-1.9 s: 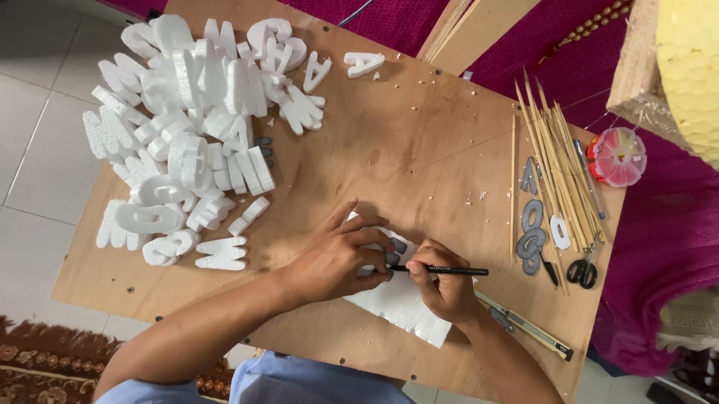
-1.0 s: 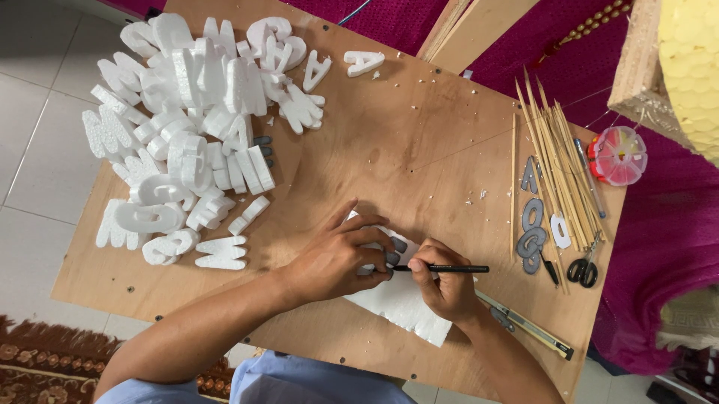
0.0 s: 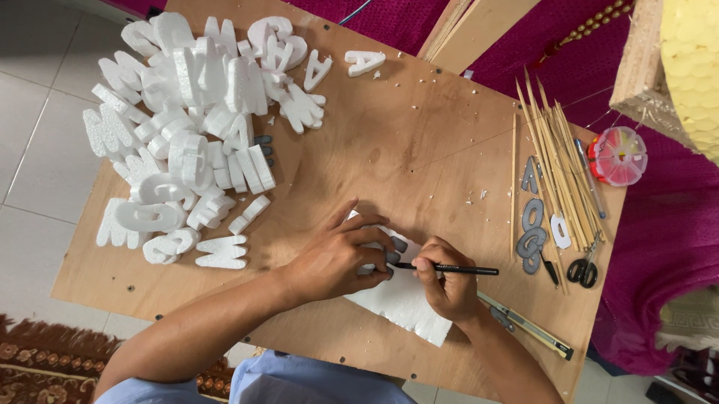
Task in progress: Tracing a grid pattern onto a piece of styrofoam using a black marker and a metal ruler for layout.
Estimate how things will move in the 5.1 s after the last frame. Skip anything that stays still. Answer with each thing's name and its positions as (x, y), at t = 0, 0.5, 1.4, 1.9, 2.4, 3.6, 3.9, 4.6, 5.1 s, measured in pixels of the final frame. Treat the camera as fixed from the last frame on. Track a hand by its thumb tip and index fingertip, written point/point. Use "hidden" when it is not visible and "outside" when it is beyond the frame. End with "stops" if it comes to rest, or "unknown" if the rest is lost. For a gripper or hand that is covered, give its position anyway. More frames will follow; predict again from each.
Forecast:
left hand: (387, 275)/(380, 271) (387, 275)/(379, 270) (386, 275)/(378, 269) (386, 273)/(378, 270) (387, 274)/(378, 269) (387, 273)/(394, 257) stops

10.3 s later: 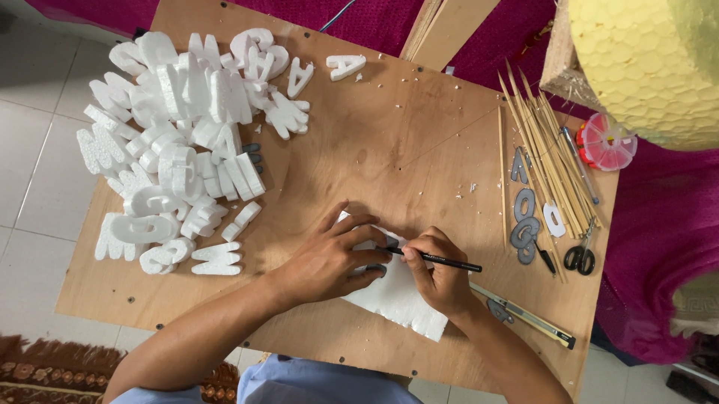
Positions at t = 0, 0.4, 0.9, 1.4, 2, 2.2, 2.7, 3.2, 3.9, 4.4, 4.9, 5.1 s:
right hand: (408, 249)/(404, 255) (410, 247)/(406, 256) (414, 245)/(410, 256) (419, 244)/(415, 258) (410, 246)/(406, 254) (409, 246)/(406, 254) (416, 244)/(412, 254) (413, 245)/(409, 255) (416, 243)/(412, 254) (417, 241)/(413, 252) stops

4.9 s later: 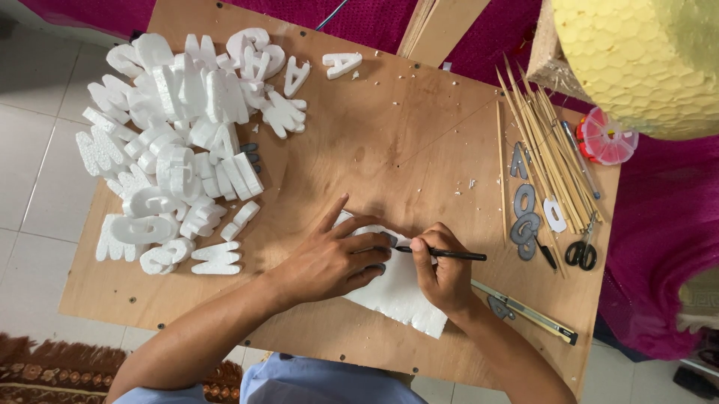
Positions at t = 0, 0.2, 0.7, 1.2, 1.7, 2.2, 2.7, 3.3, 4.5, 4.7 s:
black marker pen: (440, 252) (443, 251) (451, 247) (434, 237) (428, 237) (427, 239) (428, 238) (428, 240) (429, 241) (437, 240)
left hand: (378, 271)/(384, 260) (378, 270)/(385, 260) (379, 268)/(388, 256) (362, 256)/(383, 252) (357, 257)/(381, 249) (364, 257)/(379, 249) stops
right hand: (417, 240)/(413, 252) (421, 238)/(414, 253) (432, 233)/(420, 247) (408, 230)/(403, 229) (404, 232)/(399, 234) (403, 233)/(398, 235) (405, 232)/(399, 234) (404, 233)/(400, 236) (404, 237)/(398, 234) (409, 234)/(405, 231)

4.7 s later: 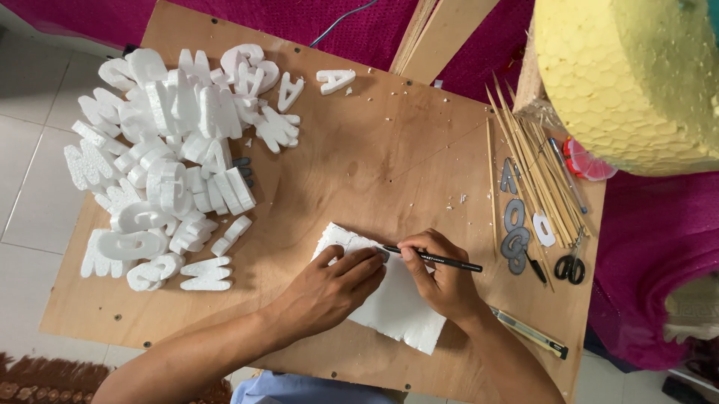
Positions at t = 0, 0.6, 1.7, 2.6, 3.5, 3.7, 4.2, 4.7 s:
black marker pen: (433, 258) (429, 257) (437, 256) (434, 252) (437, 248) (437, 247) (447, 245) (440, 276)
gray letter E template: (381, 258) (381, 257) (382, 256) (381, 257) (380, 257) (379, 258) (379, 259) (371, 278)
right hand: (405, 252)/(400, 248) (402, 252)/(402, 254) (409, 252)/(411, 256) (408, 252)/(407, 259) (411, 246)/(409, 255) (411, 246)/(408, 253) (419, 238)/(412, 250) (421, 262)/(410, 255)

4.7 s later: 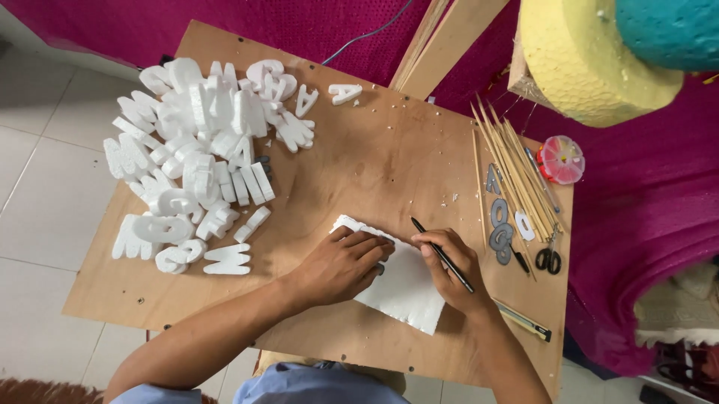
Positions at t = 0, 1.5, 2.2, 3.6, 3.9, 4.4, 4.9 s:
black marker pen: (443, 256) (472, 262) (422, 281) (423, 273) stops
gray letter E template: (380, 264) (369, 268) (396, 268) stops
left hand: (376, 268)/(385, 254) (372, 262)/(372, 259) (385, 280)/(393, 248) stops
right hand: (426, 244)/(416, 239) (459, 266)/(452, 239) (397, 286)/(408, 266) (398, 282)/(402, 256) stops

